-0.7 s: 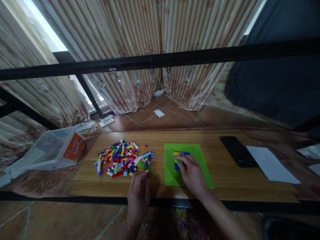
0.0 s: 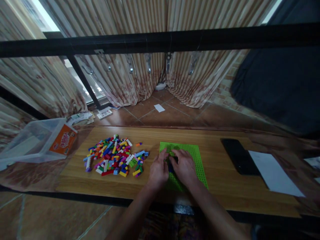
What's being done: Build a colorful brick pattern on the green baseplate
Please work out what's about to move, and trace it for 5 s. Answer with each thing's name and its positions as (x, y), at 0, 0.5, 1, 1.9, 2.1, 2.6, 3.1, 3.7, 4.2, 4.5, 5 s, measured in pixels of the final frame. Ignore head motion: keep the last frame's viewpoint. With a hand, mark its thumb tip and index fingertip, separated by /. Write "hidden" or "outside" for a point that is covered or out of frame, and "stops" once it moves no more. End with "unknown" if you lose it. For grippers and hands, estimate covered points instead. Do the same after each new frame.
purple square brick: hidden hidden hidden hidden hidden hidden hidden hidden hidden (129, 161) (141, 180)
dark blue square brick: hidden hidden hidden hidden hidden hidden hidden hidden hidden (123, 159) (139, 184)
left hand: (165, 163)/(167, 149) (165, 164)/(167, 150) (165, 164)/(167, 150) (167, 168)/(167, 151) (168, 167)/(167, 151) (168, 168)/(168, 153) (167, 168)/(164, 151) (108, 149)/(92, 150) (109, 153)/(99, 147) (119, 165)/(118, 152) (139, 183)/(140, 175)
right hand: (172, 157)/(171, 152) (173, 157)/(171, 153) (172, 157)/(171, 155) (171, 152)/(171, 154) (171, 154)/(170, 155) (169, 153)/(169, 154) (165, 146)/(165, 146) (166, 146)/(166, 145) (166, 146)/(165, 145) (163, 147)/(162, 144) (144, 183)/(137, 179)

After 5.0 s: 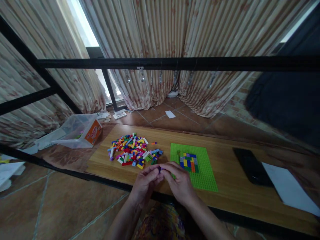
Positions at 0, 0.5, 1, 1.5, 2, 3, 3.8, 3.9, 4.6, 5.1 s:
purple square brick: (159, 169) (159, 163) stops
dark blue square brick: (158, 171) (150, 167) (166, 166) (196, 155) (185, 153) hidden (186, 154) stops
left hand: (160, 170)/(159, 165) (150, 167)/(150, 164) (168, 167)/(167, 164) (181, 160)/(181, 156) (182, 161)/(183, 151) (182, 161)/(184, 153) (182, 160)/(181, 149) (182, 160)/(181, 149) (183, 162)/(185, 153) (184, 165)/(185, 154)
right hand: (163, 171)/(158, 167) (162, 164)/(157, 160) (169, 169)/(166, 162) (196, 156)/(195, 155) (188, 154)/(184, 152) (187, 154)/(182, 150) (186, 150)/(184, 152) (186, 151)/(185, 153) (189, 152)/(187, 153) (190, 153)/(188, 155)

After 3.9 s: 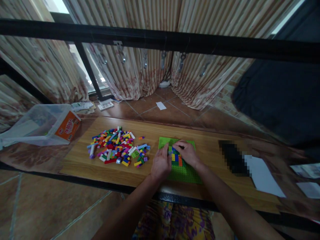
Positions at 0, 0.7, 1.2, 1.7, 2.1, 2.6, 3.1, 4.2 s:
lime green brick: hidden hidden hidden hidden hidden (135, 154) (152, 154) (170, 147)
left hand: (169, 156)/(169, 144) (171, 157)/(173, 148) (171, 161)/(172, 149) (133, 160)/(135, 156) (133, 158)/(133, 153) (134, 157)/(134, 152) (153, 157)/(154, 150) (169, 152)/(171, 141)
right hand: (173, 146)/(172, 148) (177, 147)/(175, 148) (177, 148)/(176, 150) (177, 149)/(176, 149) (178, 147)/(176, 148) (184, 143)/(180, 146) (184, 143)/(179, 146) (177, 146)/(176, 146)

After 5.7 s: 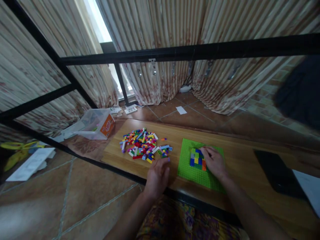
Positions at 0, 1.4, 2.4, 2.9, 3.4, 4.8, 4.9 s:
light blue brick: hidden (164, 157) (193, 153) hidden hidden (193, 154) (193, 154)
left hand: (167, 168)/(169, 160) (163, 158)/(166, 154) (194, 157)/(193, 150) (193, 151)/(190, 146) (194, 152)/(191, 147) (159, 184)/(164, 182) (160, 183)/(165, 180)
right hand: (202, 149)/(199, 151) (201, 150)/(198, 151) (201, 149)/(198, 150) (201, 149)/(198, 151) (201, 150)/(198, 151) (168, 162)/(164, 160) (168, 162)/(164, 160)

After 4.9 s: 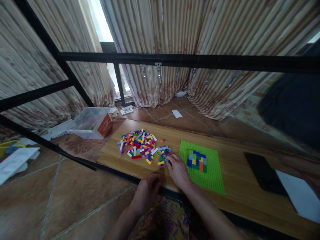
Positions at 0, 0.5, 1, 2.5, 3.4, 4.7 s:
light blue square brick: (169, 151) (169, 151) (171, 149) (203, 155) (202, 154) (203, 158)
left hand: (160, 183)/(165, 181) (165, 168)/(169, 167) (166, 167)/(168, 165) (167, 166)/(168, 164) (167, 166)/(168, 164) (166, 166)/(167, 167)
right hand: (168, 162)/(164, 161) (171, 158)/(168, 157) (172, 151)/(170, 150) (204, 156)/(203, 151) (202, 155)/(200, 154) (197, 168)/(204, 150)

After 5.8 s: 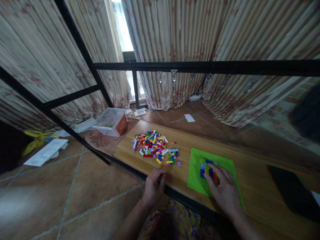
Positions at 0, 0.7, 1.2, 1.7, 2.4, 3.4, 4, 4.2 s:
yellow square brick: hidden hidden hidden hidden (181, 168) (217, 167) stops
left hand: (165, 175)/(167, 174) (131, 155)/(131, 151) (139, 152)/(140, 151) (147, 140)/(146, 139) (179, 171)/(180, 172) (201, 170)/(205, 165) stops
right hand: (205, 175)/(206, 165) (162, 166)/(159, 165) (162, 165)/(158, 163) (167, 169)/(163, 166) (182, 171)/(178, 168) (222, 163)/(221, 163) stops

